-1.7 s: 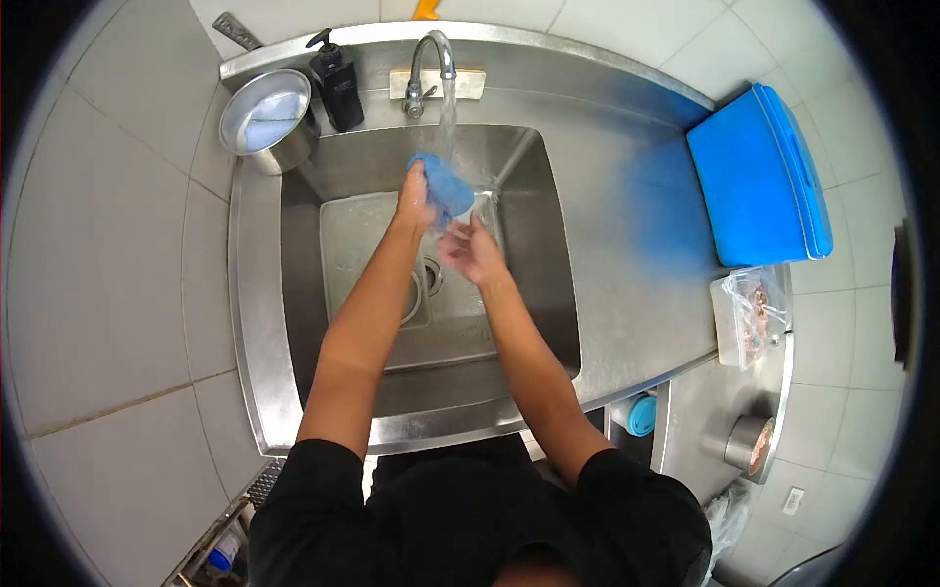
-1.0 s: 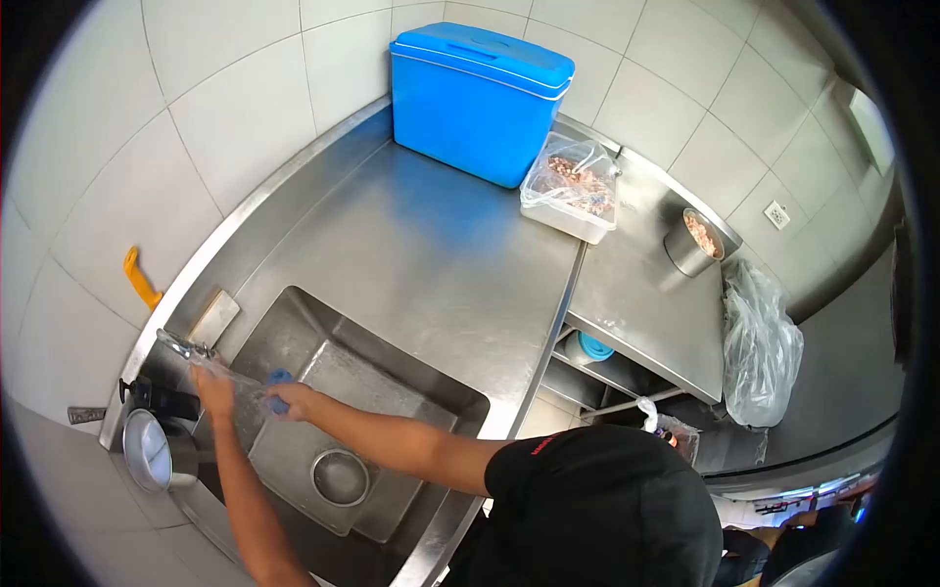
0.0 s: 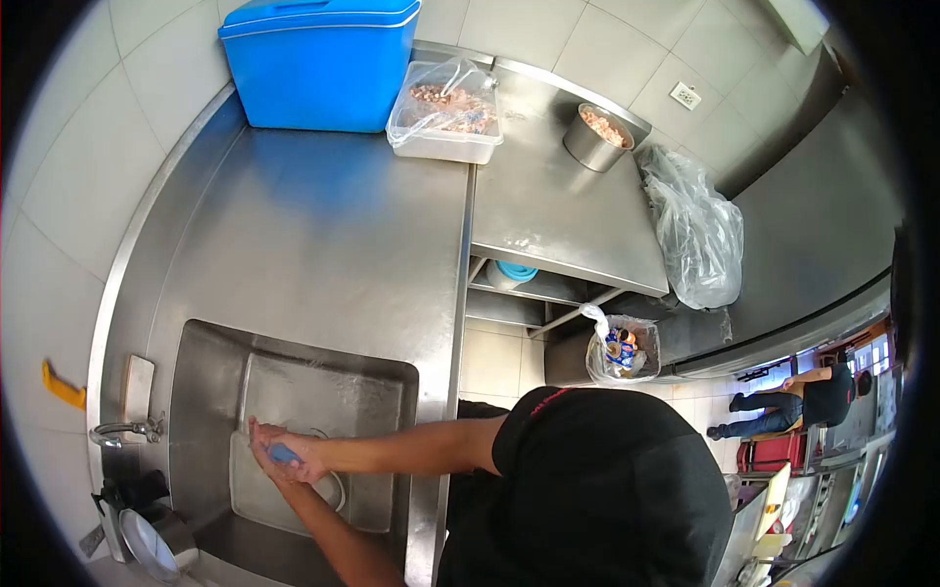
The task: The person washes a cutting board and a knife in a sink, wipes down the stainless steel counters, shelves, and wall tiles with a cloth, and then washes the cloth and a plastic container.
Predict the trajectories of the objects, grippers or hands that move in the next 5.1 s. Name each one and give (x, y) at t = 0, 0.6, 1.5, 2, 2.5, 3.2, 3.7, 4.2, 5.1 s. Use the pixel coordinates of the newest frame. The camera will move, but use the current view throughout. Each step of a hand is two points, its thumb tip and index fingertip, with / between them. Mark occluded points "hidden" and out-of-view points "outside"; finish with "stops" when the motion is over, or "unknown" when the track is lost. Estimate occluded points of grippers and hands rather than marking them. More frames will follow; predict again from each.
blue cloth: (282, 453) (271, 443) (288, 493) (313, 468) (358, 349) (581, 247) hidden hidden hidden
small steel bowl: (323, 490) (323, 490) (323, 490) (323, 490) (314, 486) (267, 537) outside (318, 501) outside
left hand: (273, 431)/(271, 418) (238, 437)/(270, 426) (257, 460)/(256, 455) (288, 464)/(293, 467) (322, 503)/(321, 509) (284, 559)/(275, 556) outside (533, 549)/(524, 552) (605, 490)/(602, 483)
right hand: (266, 432)/(259, 438) (288, 457)/(285, 446) (291, 492)/(300, 491) (327, 462)/(315, 443) (376, 363)/(383, 326) (395, 208)/(401, 199) (396, 540)/(384, 559) (306, 504)/(287, 477) outside

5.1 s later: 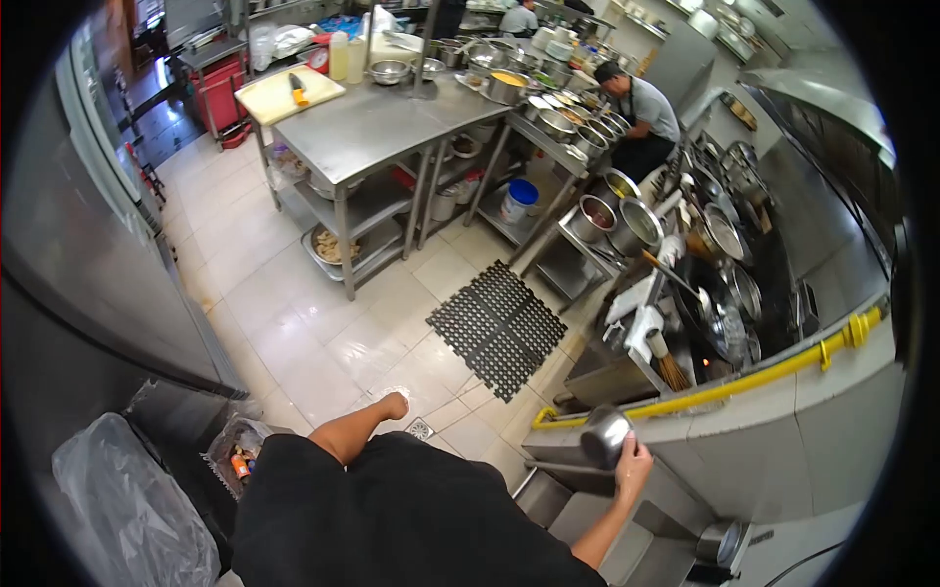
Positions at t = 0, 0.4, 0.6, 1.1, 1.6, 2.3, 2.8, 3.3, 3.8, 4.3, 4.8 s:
small steel bowl: (605, 437) (540, 371) (515, 323) (432, 135) (387, 62) stops
left hand: (409, 412)/(400, 413) (341, 400)/(340, 410) (337, 395)/(332, 397) (349, 342)/(345, 345) (313, 305)/(313, 309) (421, 8)/(415, 0) outside outside outside (474, 24)/(472, 18) (442, 278)/(409, 293)
right hand: (629, 437)/(627, 452) (545, 361)/(558, 367) (523, 295)/(535, 302) (455, 117)/(459, 124) (391, 59)/(392, 58) (531, 7)/(528, 2) (650, 45)/(647, 33) (646, 48)/(645, 41) (651, 59)/(649, 56) (625, 58)/(614, 55) (471, 199)/(461, 201)

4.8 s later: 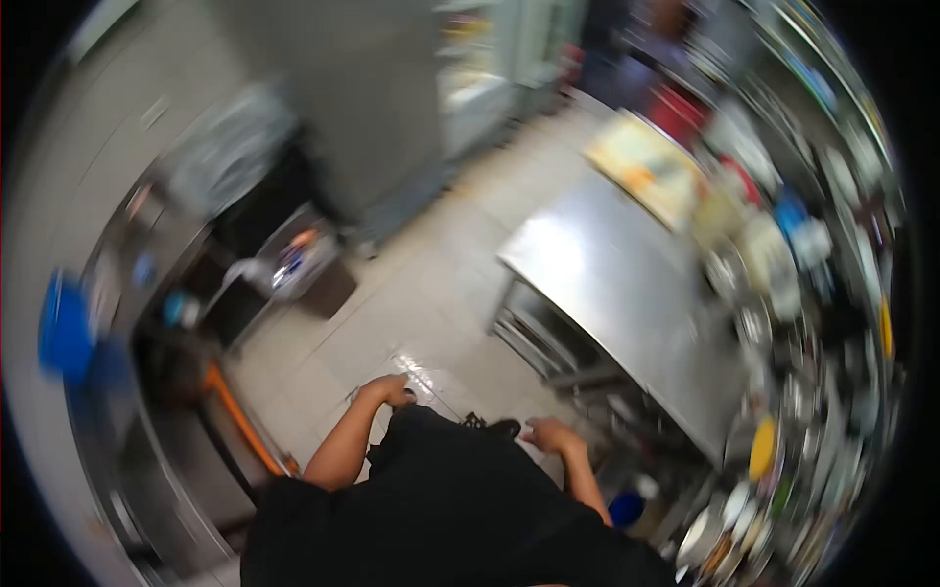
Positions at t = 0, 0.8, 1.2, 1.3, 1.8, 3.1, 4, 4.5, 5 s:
blue cloth: (144, 270) (144, 270) (144, 270) (144, 270) (142, 261) (132, 242) (85, 342) hidden hidden
left hand: (414, 402)/(405, 369) (242, 440)/(220, 433) (215, 411)/(206, 415) (203, 394)/(200, 400) (128, 302)/(132, 305) (129, 218)/(133, 220) (180, 513)/(188, 519) (220, 516)/(226, 530) (222, 502)/(224, 500)
right hand: (522, 435)/(529, 424) (253, 365)/(250, 357) (171, 296)/(172, 295) (156, 279)/(158, 278) (143, 258)/(141, 252) (141, 233)/(141, 228) (104, 417)/(105, 422) (210, 493)/(211, 494) (209, 490)/(210, 487)

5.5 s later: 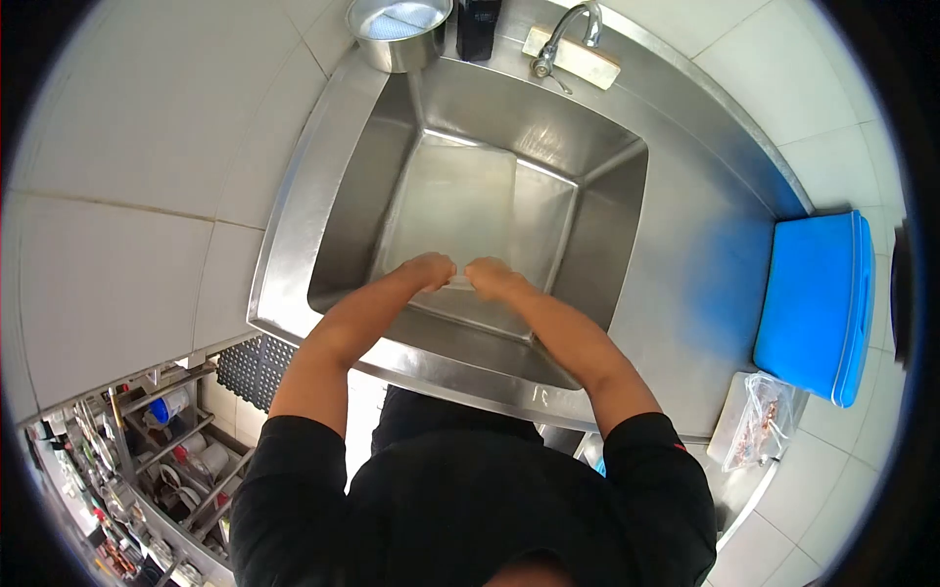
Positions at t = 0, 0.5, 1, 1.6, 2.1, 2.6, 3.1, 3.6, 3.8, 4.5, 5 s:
translucent plastic container: (452, 213) (468, 216) (484, 219) (520, 168) (538, 166) (494, 178) (427, 191) (477, 183) (481, 216) (513, 222) (561, 221)
left hand: (441, 282)/(438, 281) (468, 278)/(460, 270) (499, 226)/(491, 224) (510, 132)/(522, 145) (567, 122)/(574, 111) (500, 164)/(497, 156) (354, 157)/(368, 158) (361, 171)/(389, 175) (373, 179)/(407, 187) (404, 209)/(443, 205) (477, 231)/(512, 220)
right hand: (482, 285)/(478, 284) (505, 276)/(503, 272) (531, 207)/(530, 191) (562, 45)/(550, 47) (562, 134)/(556, 130) (559, 72)/(556, 59) (551, 163)/(559, 165) (622, 204)/(584, 199) (611, 214)/(586, 225) (649, 232)/(631, 247) (679, 240)/(671, 245)

